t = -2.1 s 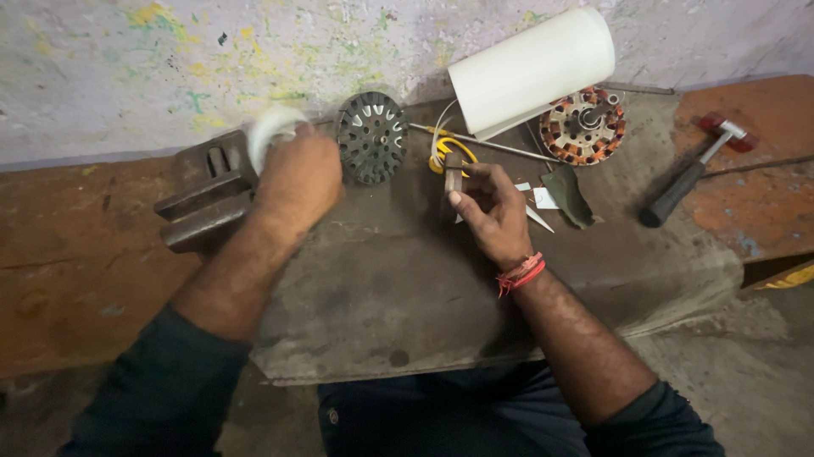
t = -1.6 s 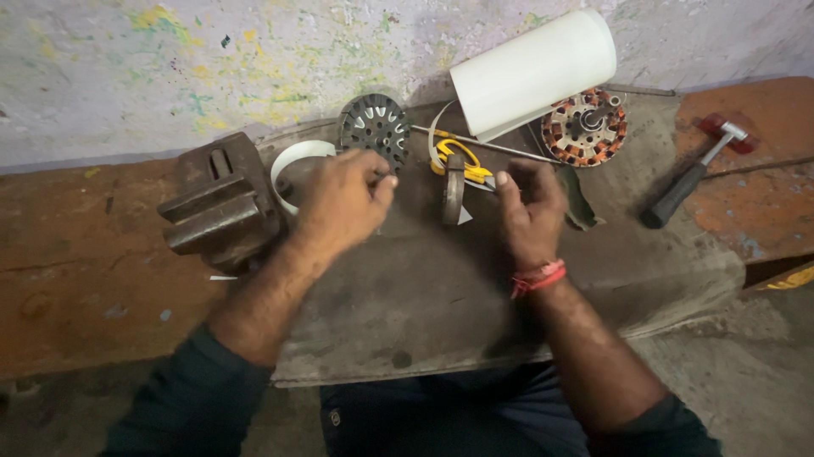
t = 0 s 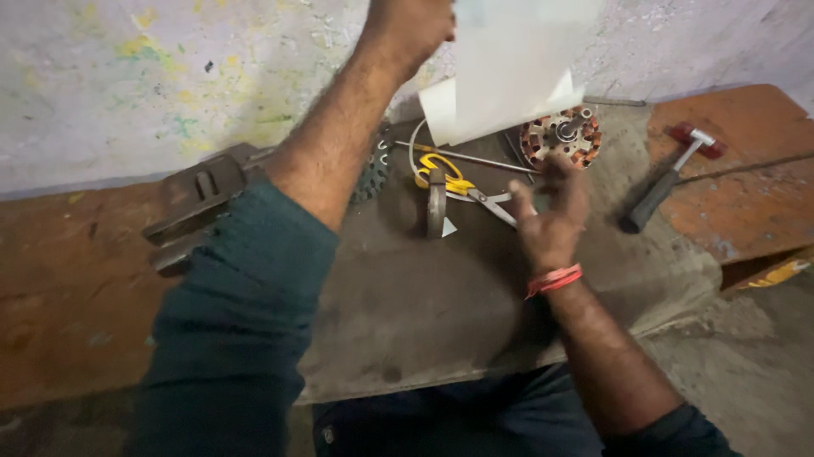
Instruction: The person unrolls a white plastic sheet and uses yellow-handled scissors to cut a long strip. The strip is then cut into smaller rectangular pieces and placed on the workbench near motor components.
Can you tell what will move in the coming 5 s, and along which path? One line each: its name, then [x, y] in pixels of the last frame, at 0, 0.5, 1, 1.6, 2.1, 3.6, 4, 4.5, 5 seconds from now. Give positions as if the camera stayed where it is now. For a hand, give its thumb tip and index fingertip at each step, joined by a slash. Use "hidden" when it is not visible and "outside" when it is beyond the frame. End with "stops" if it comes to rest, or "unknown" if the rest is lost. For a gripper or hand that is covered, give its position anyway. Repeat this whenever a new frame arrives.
large white plastic sheet: hidden [515, 75] [543, 104] [504, 99] [547, 78] [483, 85] [538, 74] [537, 67] [503, 58]
right hand: [511, 183]/[550, 154] [574, 60]/[581, 48] outside [570, 125]/[581, 92] [656, 48]/[667, 21] [540, 249]/[527, 222] [538, 144]/[543, 134] [507, 41]/[513, 19] [507, 119]/[494, 88]

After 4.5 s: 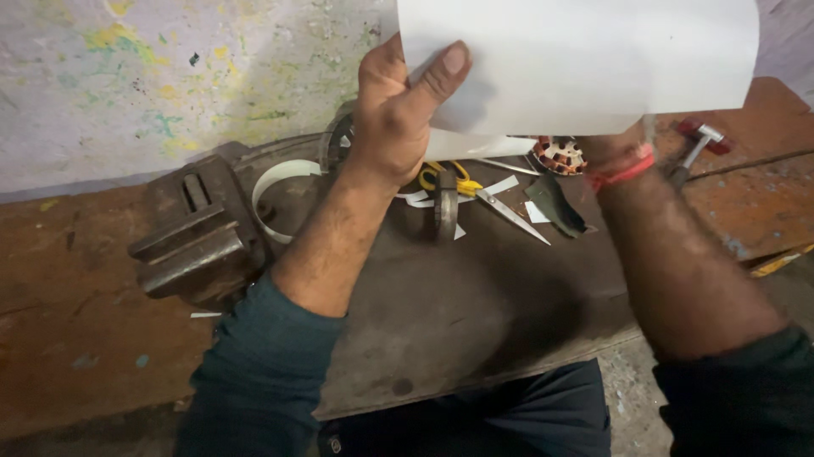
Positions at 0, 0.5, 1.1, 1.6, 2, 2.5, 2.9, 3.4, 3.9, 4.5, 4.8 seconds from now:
large white plastic sheet: [572, 70] [533, 58] [531, 61] [525, 62] [585, 71] [575, 78] [566, 76] [561, 80] [562, 81] [557, 85] [545, 87]
left hand: [456, 59]/[473, 50] [452, 62]/[468, 48] [444, 52]/[467, 46] [444, 51]/[466, 49] [456, 72]/[491, 66] [483, 82]/[510, 73] [479, 75]/[502, 64] [474, 68]/[499, 59] [469, 64]/[497, 56] [463, 63]/[488, 48] [449, 57]/[473, 41]
right hand: [528, 37]/[536, 12] [525, 122]/[514, 88] [495, 200]/[477, 118] [517, 181]/[483, 147] [507, 162]/[504, 147] [502, 131]/[496, 109] [501, 143]/[513, 133] [459, 167]/[511, 101] [468, 151]/[490, 110] [508, 192]/[522, 162] [552, 233]/[556, 219]

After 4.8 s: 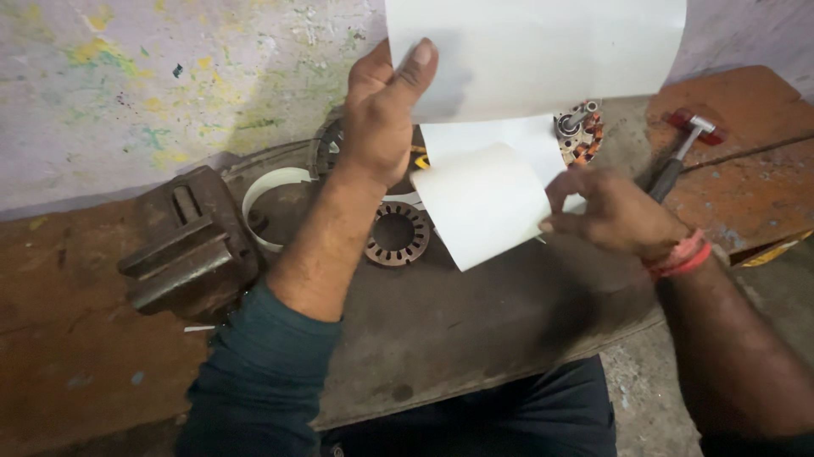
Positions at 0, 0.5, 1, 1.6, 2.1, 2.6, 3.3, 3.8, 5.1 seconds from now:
large white plastic sheet: [528, 79] [531, 83] [561, 86] [546, 93] [566, 72] [539, 83] [538, 87] [610, 112] [528, 92]
left hand: [429, 52]/[453, 35] [434, 53]/[461, 42] [443, 62]/[476, 62] [473, 70]/[487, 72] [470, 104]/[464, 101] [442, 61]/[436, 64] [440, 53]/[438, 59] [476, 91]/[477, 85] [502, 152]/[502, 137]
right hand: [543, 225]/[547, 210] [543, 222]/[554, 202] [526, 218]/[529, 209] [520, 145]/[518, 130] [505, 150]/[504, 137] [529, 183]/[532, 173] [493, 283]/[530, 204] [513, 150]/[504, 118] [487, 194]/[483, 172]

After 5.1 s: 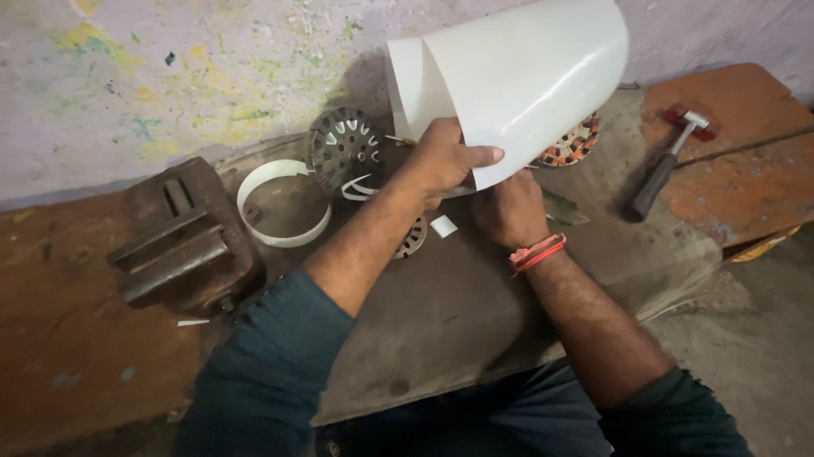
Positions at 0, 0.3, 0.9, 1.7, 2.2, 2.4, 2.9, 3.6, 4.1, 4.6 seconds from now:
large white plastic sheet: [521, 89] [514, 77] [516, 81] [518, 75] [511, 72] [514, 74] [512, 72] [503, 69] [520, 62] [518, 60]
yellow-handled scissors: hidden [483, 187] [505, 220] [512, 216] [531, 246] [531, 222] [521, 195] [484, 224] [478, 191] [479, 192]
left hand: [496, 148]/[496, 134] [474, 100]/[480, 92] [469, 115]/[483, 100] [473, 118]/[480, 102] [456, 109]/[459, 93] [452, 101]/[456, 83] [452, 100]/[458, 81] [434, 83]/[440, 66] [458, 105]/[463, 85] [449, 122]/[454, 100]
right hand: [481, 191]/[477, 169] [484, 191]/[485, 177] [506, 232]/[491, 204] [487, 253]/[507, 219] [532, 287]/[530, 254] [533, 287]/[541, 240] [518, 256]/[526, 196] [507, 298]/[487, 218] [487, 261]/[482, 185] [487, 259]/[483, 187]

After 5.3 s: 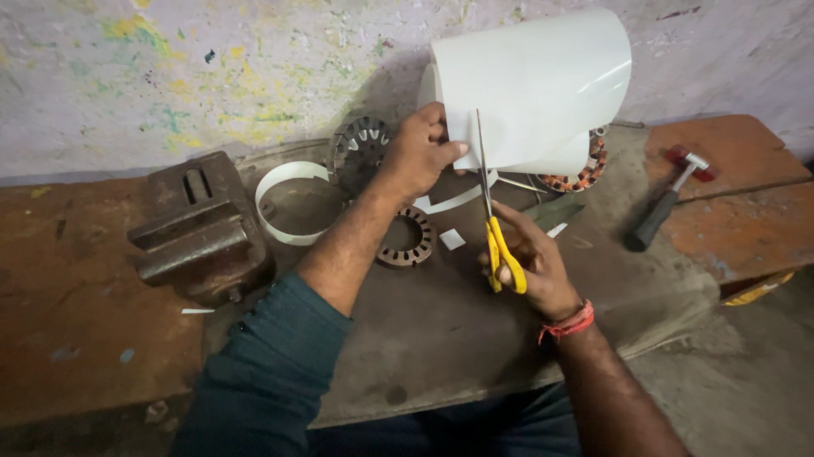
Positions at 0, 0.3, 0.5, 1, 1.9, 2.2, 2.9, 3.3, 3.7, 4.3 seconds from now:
left hand: [464, 146]/[467, 123] [464, 148]/[466, 123] [464, 149]/[467, 124] [469, 153]/[467, 136] [466, 152]/[467, 126] [465, 152]/[466, 126] [467, 152]/[468, 127] [464, 148]/[464, 124] [479, 160]/[476, 119] [461, 142]/[457, 104]
right hand: [496, 274]/[494, 206] [495, 274]/[493, 207] [495, 275]/[493, 208] [496, 275]/[493, 209] [499, 274]/[493, 208] [506, 274]/[494, 207] [502, 276]/[495, 208] [493, 276]/[494, 209] [508, 272]/[503, 204] [484, 288]/[492, 210]

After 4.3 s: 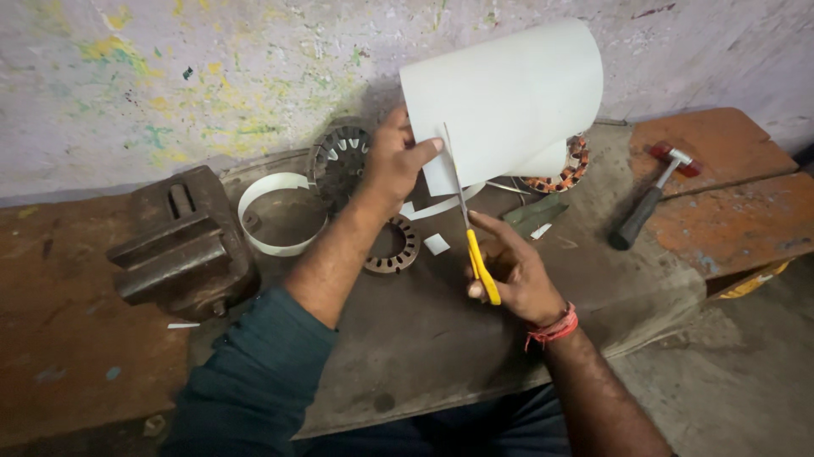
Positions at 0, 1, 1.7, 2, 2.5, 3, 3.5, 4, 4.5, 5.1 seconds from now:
large white plastic sheet: [502, 104] [504, 115] [505, 120] [505, 116] [508, 121] [504, 124] stops
left hand: [439, 146]/[434, 109] [450, 160]/[444, 120] [460, 164]/[455, 125] [437, 148]/[434, 108] [453, 157]/[448, 115] [458, 164]/[450, 120] [464, 169]/[459, 127] [436, 143]/[431, 96] [453, 156]/[430, 84] [457, 162]/[437, 97]
right hand: [467, 293]/[473, 214] [470, 285]/[475, 209] [477, 279]/[481, 206] [467, 294]/[471, 214] [485, 283]/[478, 206] [479, 280]/[482, 206] [480, 278]/[486, 204] [466, 297]/[472, 213] [491, 287]/[481, 206] [484, 284]/[483, 207]

